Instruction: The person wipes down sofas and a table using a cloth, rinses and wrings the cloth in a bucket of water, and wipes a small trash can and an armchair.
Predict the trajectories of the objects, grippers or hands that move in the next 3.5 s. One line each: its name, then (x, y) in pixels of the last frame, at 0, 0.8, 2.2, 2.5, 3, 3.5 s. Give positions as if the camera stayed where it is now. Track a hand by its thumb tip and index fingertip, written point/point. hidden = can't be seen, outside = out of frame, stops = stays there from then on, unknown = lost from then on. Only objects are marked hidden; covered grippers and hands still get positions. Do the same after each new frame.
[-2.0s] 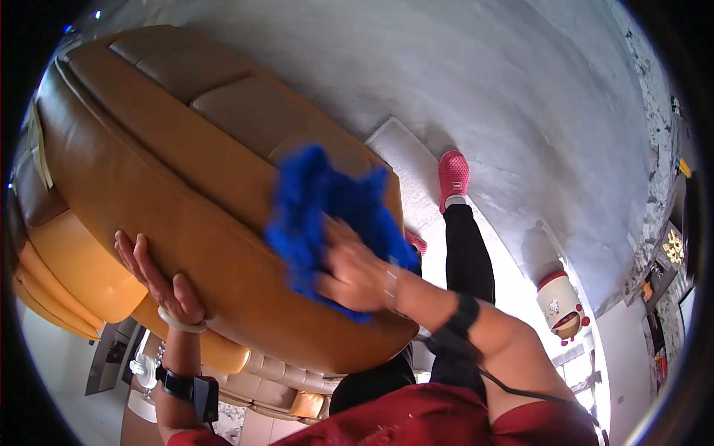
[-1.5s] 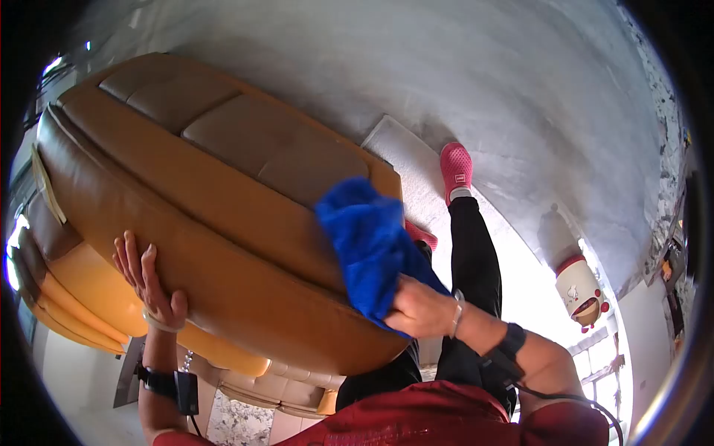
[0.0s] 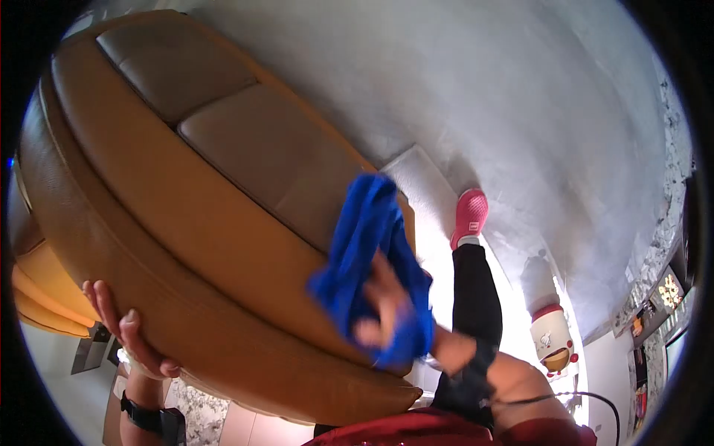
blue cloth: (363, 251) (368, 211) (163, 199) (323, 280) (268, 94) (223, 113)
left hand: (171, 373)/(127, 309) (173, 379)/(126, 316) (190, 364)/(162, 313) (192, 367)/(164, 319) (195, 384)/(180, 346) (50, 254)/(35, 213)
right hand: (355, 321)/(353, 263) (347, 220)/(354, 185) (186, 276)/(166, 219) (331, 316)/(312, 281) (256, 110)/(263, 95) (219, 120)/(229, 92)

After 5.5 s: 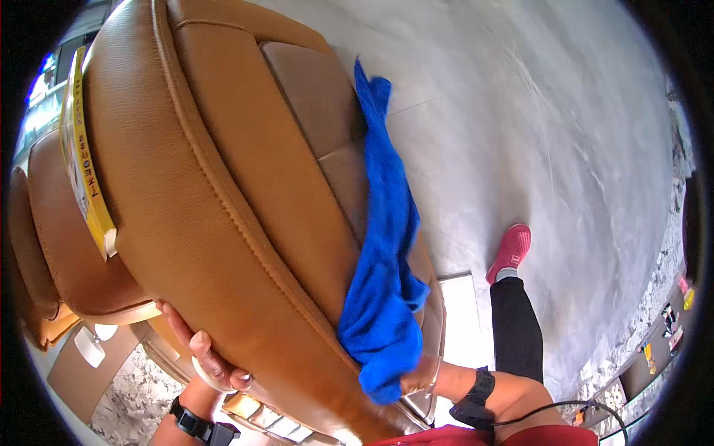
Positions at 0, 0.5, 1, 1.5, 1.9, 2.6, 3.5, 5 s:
blue cloth: (382, 268) (264, 92) (261, 220) (262, 186) outside (234, 58) (287, 15) (346, 55)
left hand: (242, 379)/(194, 334) (245, 377)/(201, 327) (259, 372)/(223, 328) (265, 371)/(233, 329) (266, 375)/(237, 333) (275, 379)/(255, 344) (188, 344)/(197, 342) (178, 322)/(193, 322)
right hand: (383, 361)/(360, 369) (237, 206)/(232, 146) (244, 296)/(215, 256) (273, 366)/(252, 328) outside (185, 106)/(238, 80) (251, 35)/(249, 19) (317, 67)/(322, 68)

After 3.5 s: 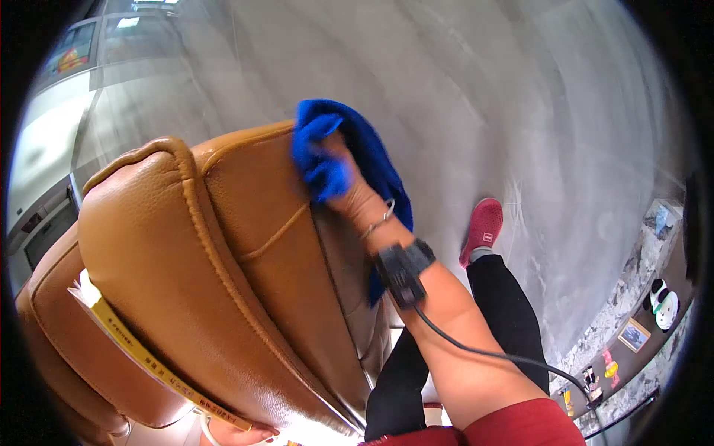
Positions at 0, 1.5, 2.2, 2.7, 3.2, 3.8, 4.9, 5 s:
blue cloth: (340, 145) (371, 163) (377, 164) (370, 154) (386, 229) (375, 274) (351, 247) (336, 207)
right hand: (293, 158)/(292, 127) (340, 170)/(343, 168) (355, 218)/(359, 205) (344, 135)/(345, 139) (361, 263)/(361, 259) (379, 288)/(375, 274) (342, 247)/(343, 220) (321, 217)/(330, 186)

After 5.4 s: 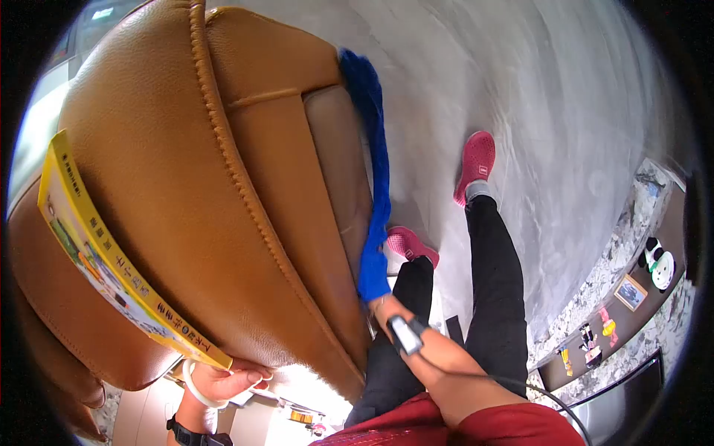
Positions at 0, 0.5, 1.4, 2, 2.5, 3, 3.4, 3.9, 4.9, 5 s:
blue cloth: (377, 195) (365, 133) (243, 62) (154, 193) (163, 200) (167, 275) (135, 29) (165, 332) (95, 114) (119, 33)
yellow children's book: (106, 273) (106, 273) (123, 285) (287, 373) (291, 371) (284, 377) (281, 378) (286, 372) (280, 382) (281, 380)
left hand: (258, 377)/(260, 378) (272, 374)/(279, 371) (197, 369)/(210, 340) (306, 397)/(304, 384) (313, 394)/(311, 378) (312, 400)/(304, 386) (307, 400)/(299, 385) (308, 395)/(306, 380) (299, 402)/(297, 384) (300, 401)/(299, 381)
right hand: (362, 231)/(366, 218) (356, 96)/(351, 94) (187, 70)/(196, 2) (178, 249)/(141, 221) (28, 167)/(39, 133) (205, 321)/(188, 302) unknown

